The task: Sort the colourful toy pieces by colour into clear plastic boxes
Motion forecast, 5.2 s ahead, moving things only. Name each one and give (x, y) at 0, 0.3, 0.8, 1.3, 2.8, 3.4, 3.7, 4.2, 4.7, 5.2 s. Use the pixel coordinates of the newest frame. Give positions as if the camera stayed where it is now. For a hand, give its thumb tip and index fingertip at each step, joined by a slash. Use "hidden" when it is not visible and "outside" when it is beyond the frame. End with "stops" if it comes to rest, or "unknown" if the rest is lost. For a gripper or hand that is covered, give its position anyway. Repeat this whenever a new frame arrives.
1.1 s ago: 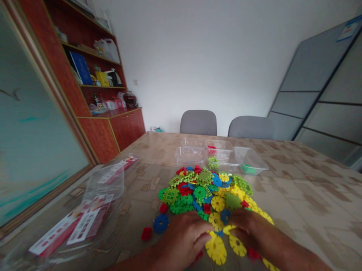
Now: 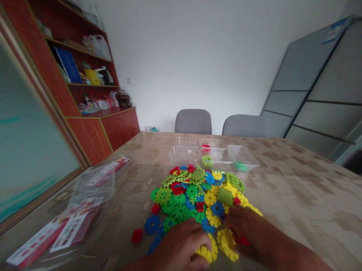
first bunch of yellow toy discs: (207, 250) (208, 251) (207, 243) (197, 205) (183, 159) stops
second bunch of yellow toy discs: hidden hidden hidden hidden (202, 236) (205, 237) (230, 204) (251, 206) (253, 203) (211, 216)
left hand: (203, 264)/(208, 253) (202, 265)/(207, 256) (197, 253)/(209, 236) (193, 211)/(194, 206) (133, 245)/(148, 217) (163, 218)/(163, 217) (172, 229)/(170, 230) (178, 230)/(180, 234) (180, 232)/(185, 235) (204, 222)/(207, 210)
right hand: (238, 243)/(228, 237) (236, 243)/(224, 233) (215, 252)/(215, 240) (213, 240)/(215, 229) (224, 246)/(211, 237) (212, 244)/(207, 237) (231, 204)/(239, 215) (254, 213)/(250, 204) (254, 205)/(255, 204) (209, 220)/(216, 213)

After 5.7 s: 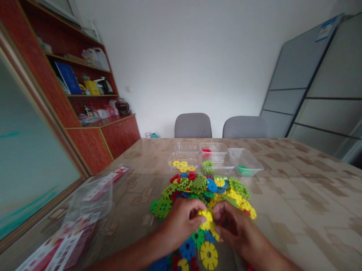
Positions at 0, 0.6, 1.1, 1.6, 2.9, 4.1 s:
second bunch of yellow toy discs: (206, 220) (184, 166) stops
bunch of green toy discs: hidden (183, 224) (183, 224) (183, 224) (183, 224) (189, 236)
left hand: (203, 215)/(205, 214) (184, 157)/(185, 157) (167, 201)/(171, 187) (165, 236)/(174, 212) (173, 222)/(186, 218) (184, 242)/(188, 227)
right hand: (214, 229)/(217, 223) (215, 240)/(212, 248) (204, 218)/(196, 191) (192, 253)/(178, 223) (196, 227)/(180, 213) (207, 224)/(202, 221)

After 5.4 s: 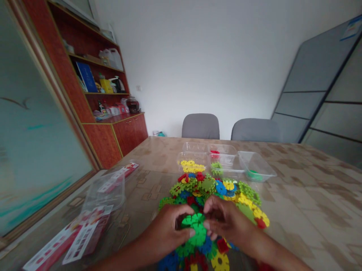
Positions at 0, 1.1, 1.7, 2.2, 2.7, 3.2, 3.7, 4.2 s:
bunch of green toy discs: (195, 228) (194, 152) stops
bunch of blue toy discs: hidden (167, 250) (167, 250) (167, 250) (166, 251) (172, 251) (173, 252) (188, 243)
left hand: (190, 233)/(195, 225) (186, 198)/(186, 197) (174, 225)/(177, 220) outside/(178, 236) (162, 261)/(173, 241) (169, 260)/(179, 245) (171, 261)/(175, 243) (178, 256)/(181, 243)
right hand: (204, 222)/(207, 216) (219, 221)/(216, 227) (209, 229)/(202, 235) (200, 263)/(195, 246) outside outside/(182, 262) (191, 258)/(188, 258) (199, 237)/(193, 245)

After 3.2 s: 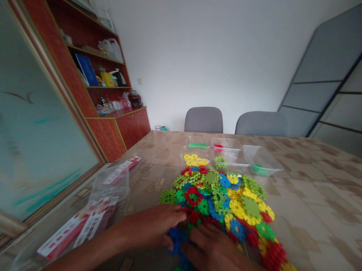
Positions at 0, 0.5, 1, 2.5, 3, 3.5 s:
bunch of blue toy discs: (176, 241) (178, 242) (192, 234) (194, 236) (193, 234) (193, 232)
left hand: (173, 249)/(183, 235) (175, 250)/(179, 233) (182, 245)/(185, 233) (183, 242)/(184, 237) (186, 224)/(186, 226) (186, 227)/(188, 226)
right hand: (186, 267)/(186, 251) (195, 247)/(192, 247) (202, 228)/(197, 235) (206, 229)/(201, 232) unknown

